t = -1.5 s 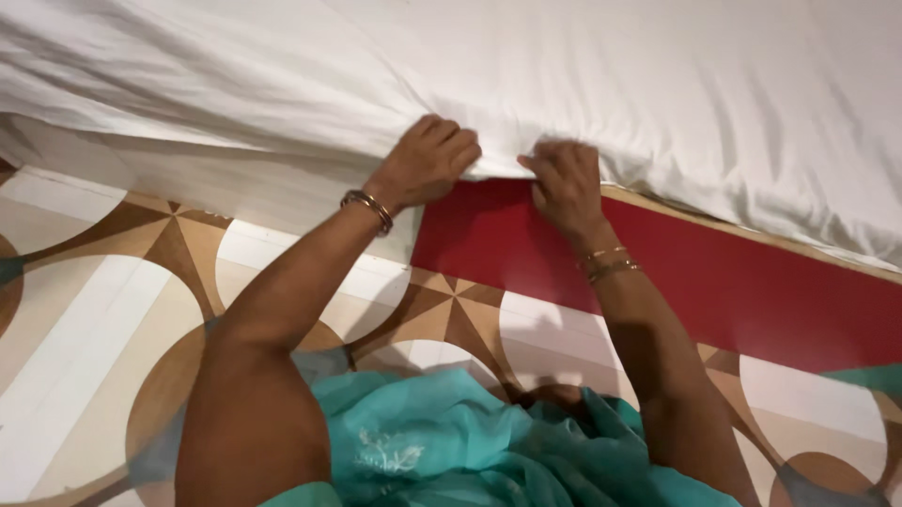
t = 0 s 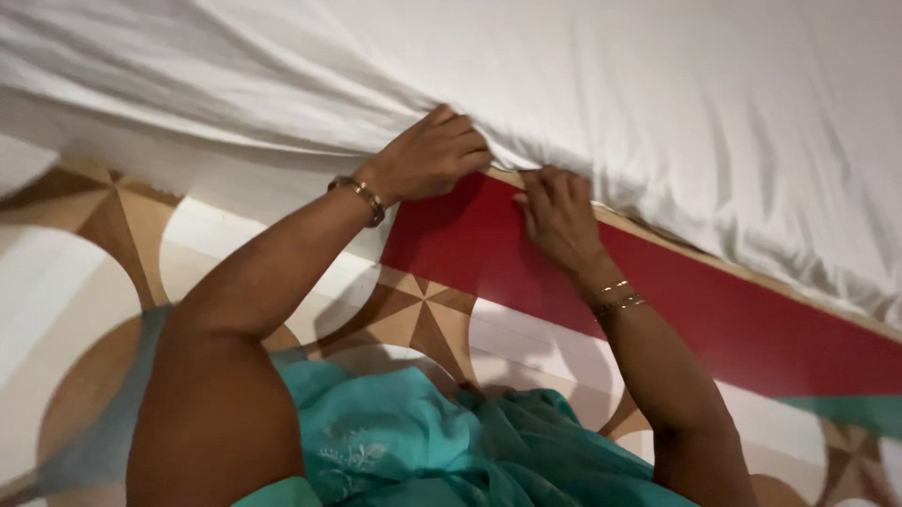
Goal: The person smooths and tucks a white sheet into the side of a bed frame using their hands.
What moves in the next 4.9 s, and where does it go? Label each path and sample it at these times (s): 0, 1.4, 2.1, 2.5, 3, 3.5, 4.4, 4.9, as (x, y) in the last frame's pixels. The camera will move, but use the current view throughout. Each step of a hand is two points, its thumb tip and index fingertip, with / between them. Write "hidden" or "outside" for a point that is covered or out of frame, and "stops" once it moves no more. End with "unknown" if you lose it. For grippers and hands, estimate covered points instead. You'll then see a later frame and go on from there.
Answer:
white bed sheet: (514, 87) (508, 89) (491, 74) (483, 67) (486, 78) (478, 70) (465, 64) (469, 66)
left hand: (476, 162)/(481, 160) (463, 191)/(476, 163) (378, 138)/(379, 136) (368, 126)/(374, 119) (384, 123)/(378, 113) (355, 133)/(363, 123) (297, 103)/(290, 100) (291, 96)/(294, 88)
right hand: (518, 198)/(522, 169) (487, 192)/(492, 160) (475, 183)/(475, 164) (435, 171)/(429, 143) (417, 163)/(423, 135) (396, 166)/(388, 126) (351, 156)/(343, 108) (340, 146)/(339, 92)

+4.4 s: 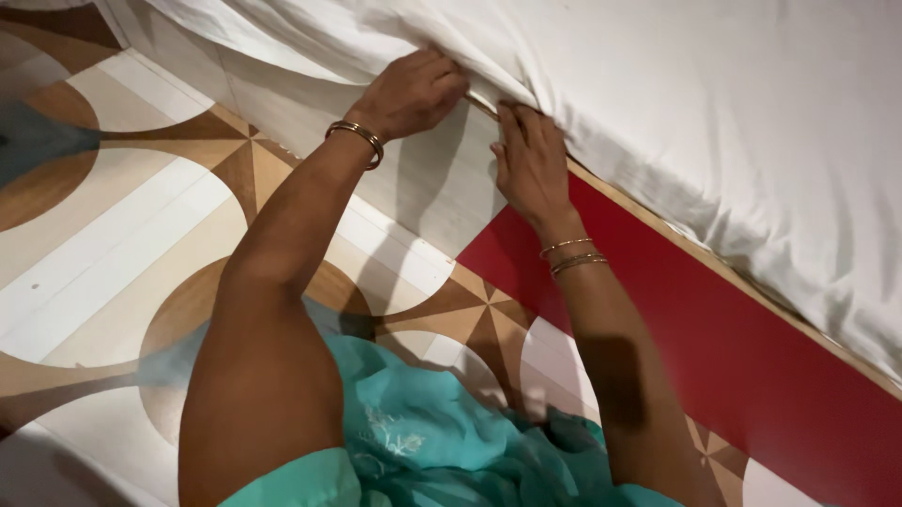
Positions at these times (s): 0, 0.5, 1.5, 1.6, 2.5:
white bed sheet: (627, 87) (627, 90) (604, 86) (622, 93) (617, 140)
left hand: (458, 92)/(455, 87) (455, 85)/(461, 78) (449, 87)/(451, 70) (450, 87)/(450, 70) (411, 107)/(436, 79)
right hand: (491, 148)/(501, 104) (479, 138)/(497, 90) (493, 131)/(487, 89) (502, 144)/(505, 102) (515, 153)/(523, 112)

